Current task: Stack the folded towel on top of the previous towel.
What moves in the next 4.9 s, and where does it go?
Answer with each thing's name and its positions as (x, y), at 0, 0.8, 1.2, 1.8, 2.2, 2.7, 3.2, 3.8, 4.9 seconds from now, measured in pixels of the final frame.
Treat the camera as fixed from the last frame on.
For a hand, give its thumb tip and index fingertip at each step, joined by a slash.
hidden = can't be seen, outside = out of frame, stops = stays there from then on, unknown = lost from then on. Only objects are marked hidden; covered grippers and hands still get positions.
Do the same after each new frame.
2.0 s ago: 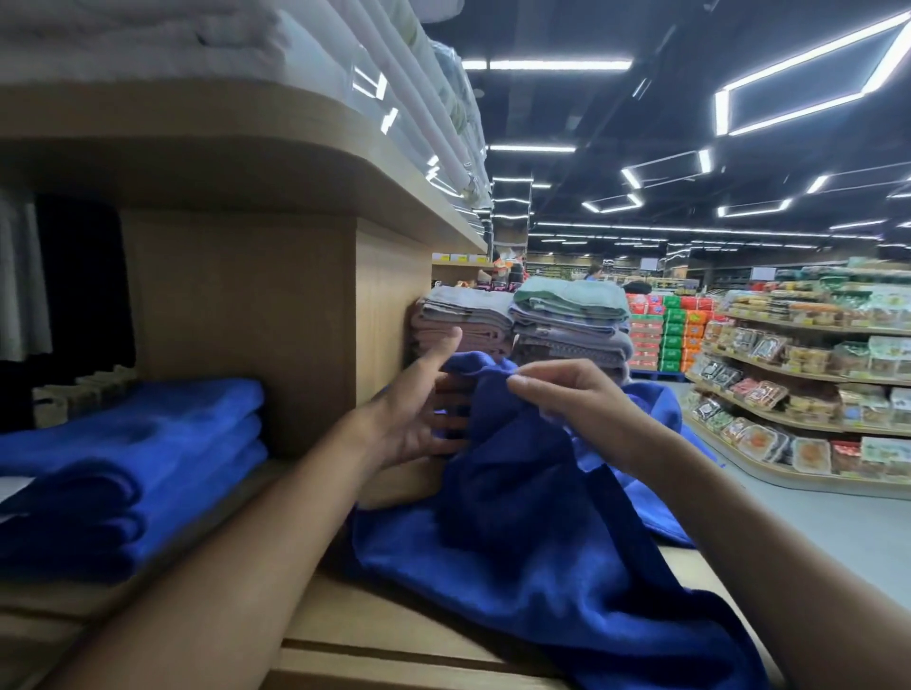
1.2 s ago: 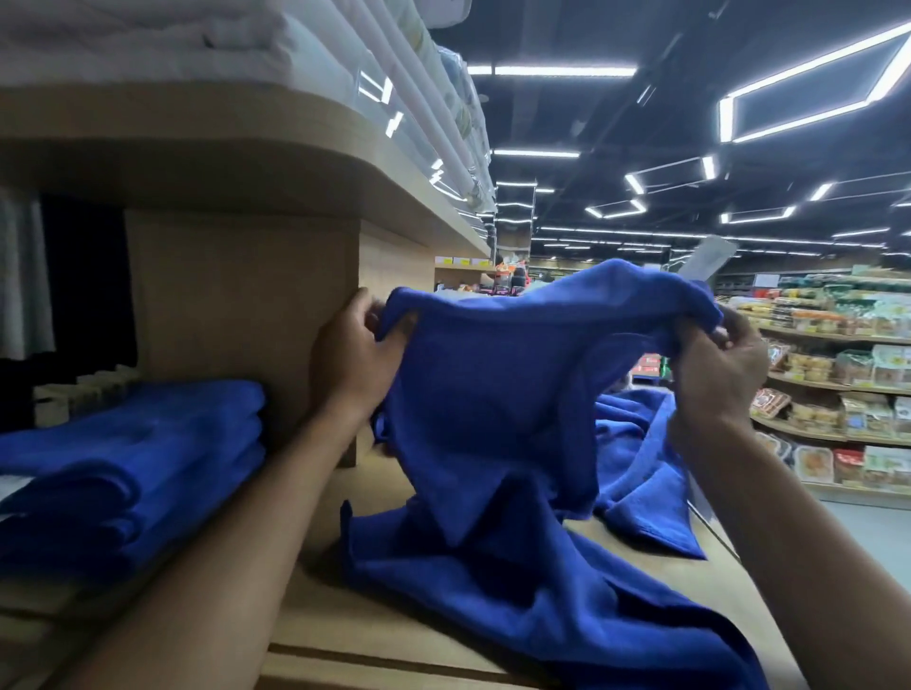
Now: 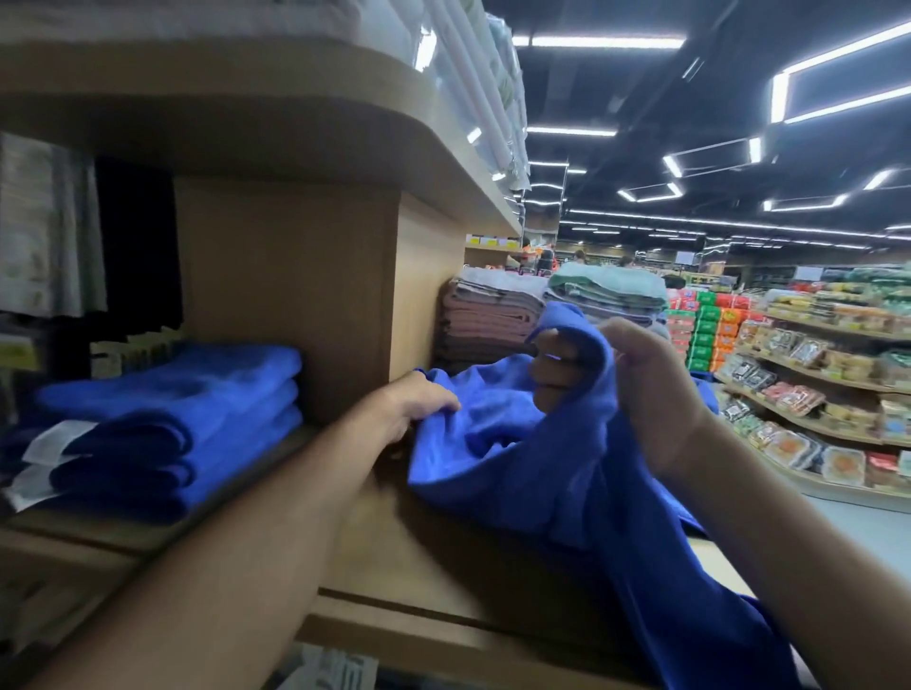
blue towel: (555, 477) (557, 495) (541, 490) (545, 492) (554, 490) (553, 487) (569, 491) (630, 428) (526, 371)
left hand: (460, 408)/(452, 403) (494, 376)/(493, 407) (475, 344)/(470, 363) (458, 379)/(466, 321) (526, 357)/(536, 345) (536, 343)/(539, 349) (570, 283)/(560, 279) (601, 27)/(606, 26) unknown
right hand: (578, 334)/(544, 359) (515, 407)/(536, 408) (502, 422)/(551, 439) (532, 395)/(516, 396) (535, 371)/(524, 370) (537, 357)/(544, 365) (570, 328)/(580, 338) (765, 389)/(811, 412) outside

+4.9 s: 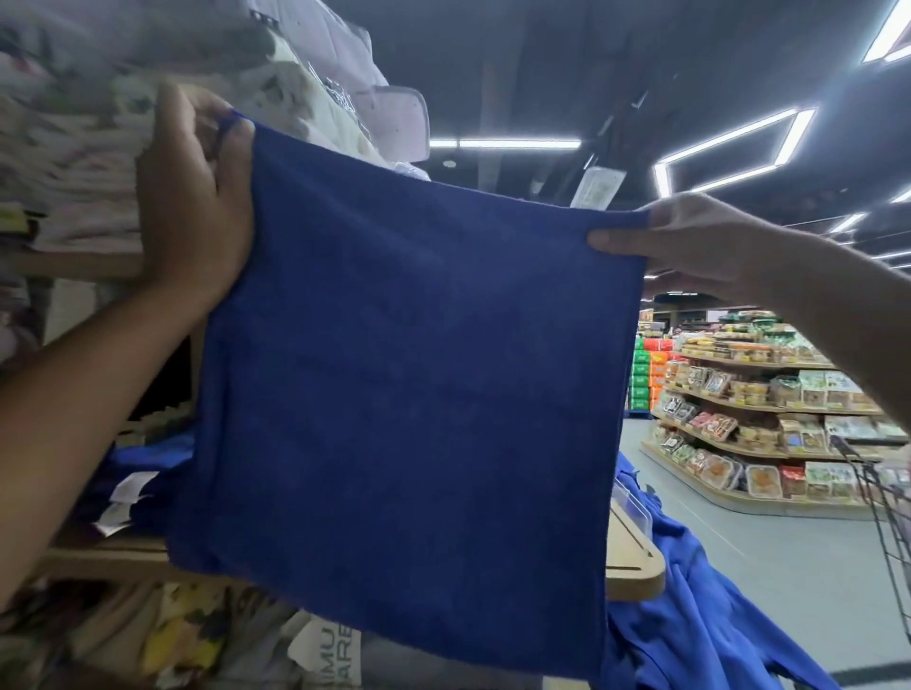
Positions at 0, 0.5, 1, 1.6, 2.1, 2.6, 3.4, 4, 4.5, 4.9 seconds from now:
blue towel: (420, 398) (454, 343) (447, 560) (460, 570) (461, 578) (457, 583) (450, 579) (460, 570) (454, 569) (454, 557)
left hand: (233, 113)/(232, 115) (216, 119)/(224, 149) (322, 395)/(322, 402) (281, 574)/(287, 588) outside outside outside (260, 552)/(263, 548) (347, 480)/(326, 497) (336, 446)/(335, 442)

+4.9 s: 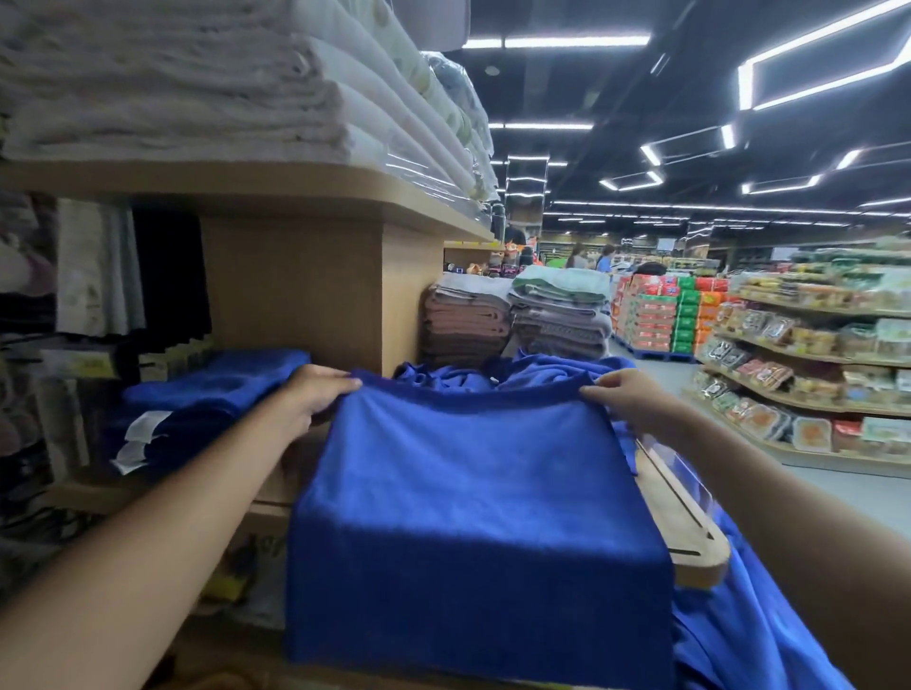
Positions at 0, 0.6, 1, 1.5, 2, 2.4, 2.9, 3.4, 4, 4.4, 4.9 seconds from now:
blue towel: (481, 512) (473, 453) (464, 484) (469, 502) (483, 486) (491, 474) (494, 472) (496, 471) (455, 462) (421, 471) (420, 470)
left hand: (358, 390)/(357, 385) (366, 321)/(361, 324) (298, 395)/(312, 390) (431, 461)/(430, 440) (440, 464)/(430, 434) (477, 471)/(468, 437) (480, 472)/(467, 438) (479, 471)/(468, 438) (441, 453)/(441, 455) unknown
right hand: (585, 395)/(604, 406) (582, 348)/(582, 360) (641, 414)/(637, 417) (439, 479)/(452, 462) (515, 480)/(542, 445) (610, 471)/(630, 477) (591, 451)/(623, 459) (589, 440)/(603, 447) (445, 345)/(450, 341) (359, 409)/(359, 400) (372, 447)/(386, 429)

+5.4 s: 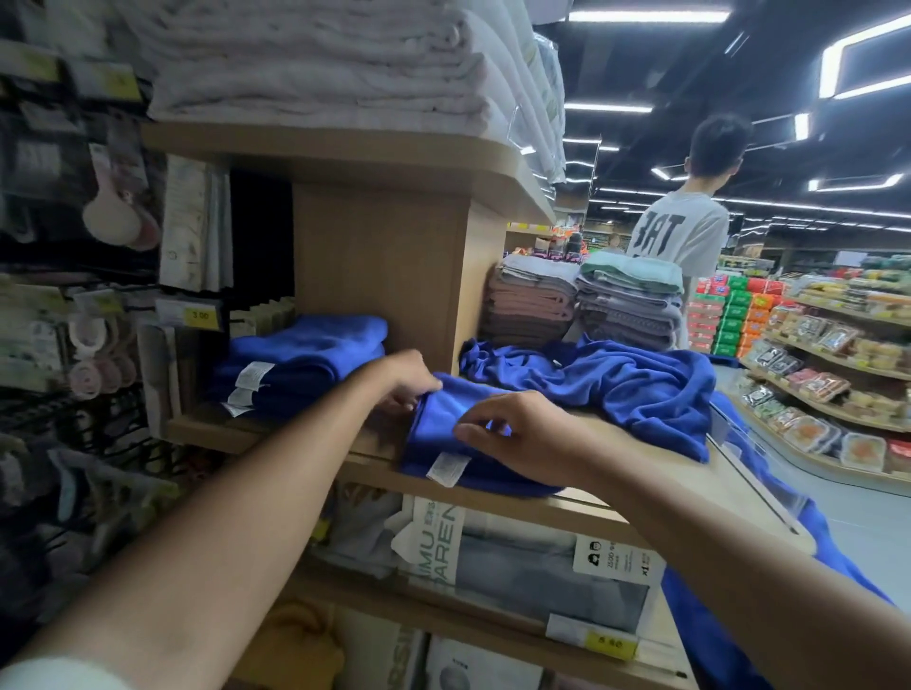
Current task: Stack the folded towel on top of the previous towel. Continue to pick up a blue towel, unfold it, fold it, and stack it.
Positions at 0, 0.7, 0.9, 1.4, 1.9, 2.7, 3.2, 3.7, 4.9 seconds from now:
blue towel: (481, 438) (484, 444) (487, 442) (488, 376) (344, 284) (287, 331) stops
left hand: (432, 384)/(425, 395) (467, 405)/(460, 387) (464, 404)/(460, 383) (453, 365)/(453, 374) (304, 264)/(303, 272) (414, 307)/(427, 313) (546, 399)/(548, 377) (515, 340)/(519, 362) (489, 364)/(490, 358)
right hand: (462, 425)/(468, 433) (501, 407)/(523, 405) (536, 416)/(558, 431) (527, 337)/(540, 315) (399, 272)/(395, 268) (459, 345)/(456, 350) (627, 376)/(614, 364) (579, 345)/(574, 361) (641, 301)/(616, 307)

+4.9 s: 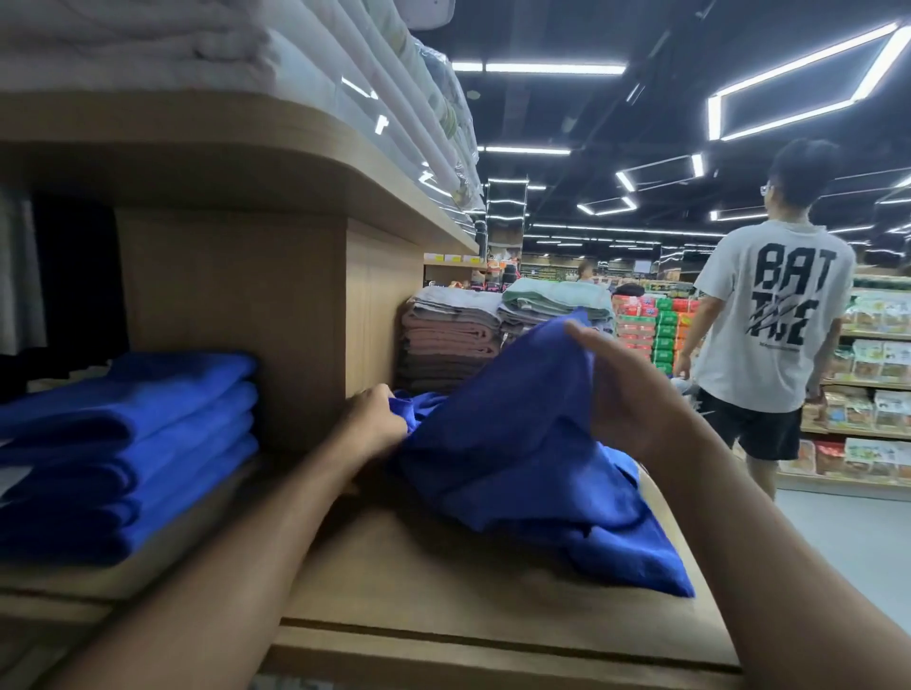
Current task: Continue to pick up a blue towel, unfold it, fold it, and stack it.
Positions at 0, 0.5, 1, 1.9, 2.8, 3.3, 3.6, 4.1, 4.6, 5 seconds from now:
blue towel: (527, 455) (525, 506) (528, 510) (513, 507) (510, 508) (514, 510) (512, 505) (512, 476) (502, 486) (543, 447)
left hand: (393, 421)/(396, 413) (406, 398)/(416, 406) (409, 417)/(414, 381) (439, 402)/(434, 411) (430, 410)/(434, 382) (430, 449)/(419, 417) (414, 384)/(413, 392) (433, 346)/(446, 355) (481, 375)/(498, 387) (500, 230)/(505, 265)
right hand: (558, 331)/(531, 341) (493, 480)/(503, 472) (501, 482)/(501, 473) (453, 471)/(473, 480) (470, 478)/(503, 484) (466, 447)/(488, 468) (485, 446)/(506, 457) (504, 372)/(487, 369) (483, 394)/(497, 395) (519, 289)/(522, 298)

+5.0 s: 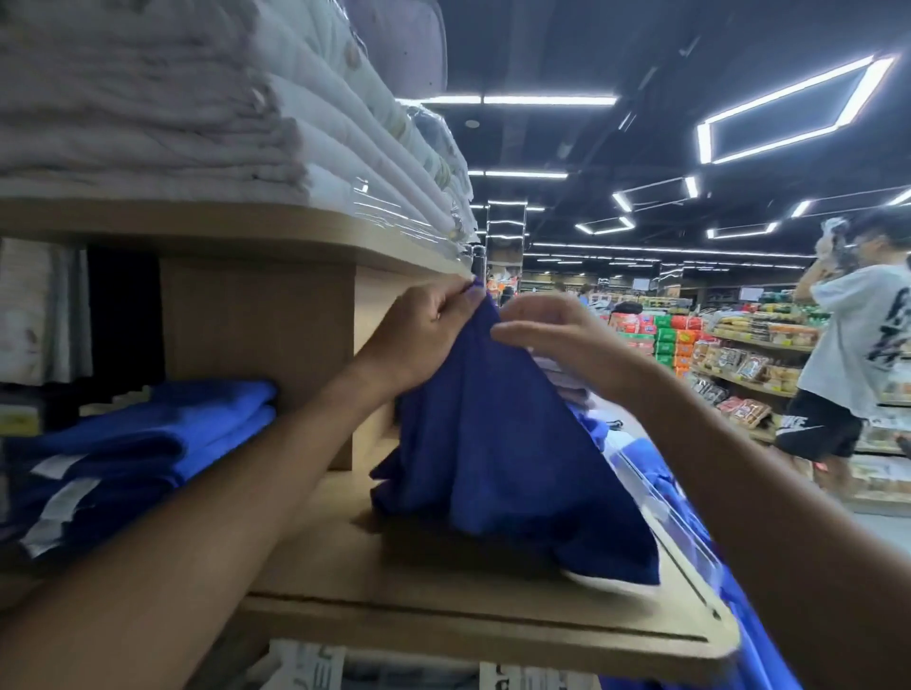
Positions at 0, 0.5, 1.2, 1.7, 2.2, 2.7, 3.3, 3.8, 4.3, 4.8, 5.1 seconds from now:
blue towel: (498, 455) (501, 454) (436, 469) (465, 658) (489, 592) (499, 603) (496, 619) (490, 624) (489, 626) (494, 605) (485, 602)
left hand: (476, 289)/(480, 315) (470, 99)/(454, 151) (244, 72)/(251, 134) (240, 312)/(243, 346) (347, 401)/(337, 432) (317, 470)/(308, 481) outside outside outside (352, 487)/(332, 493) (363, 461)/(357, 456)
right hand: (491, 334)/(494, 340) (593, 320)/(583, 338) (696, 374)/(682, 361) (649, 395)/(682, 418) (605, 455)/(587, 453) (583, 495)/(575, 484) (585, 494)/(582, 487) (581, 493)/(578, 486) (580, 494)/(576, 488) (585, 486)/(580, 474) (587, 473)/(582, 466)

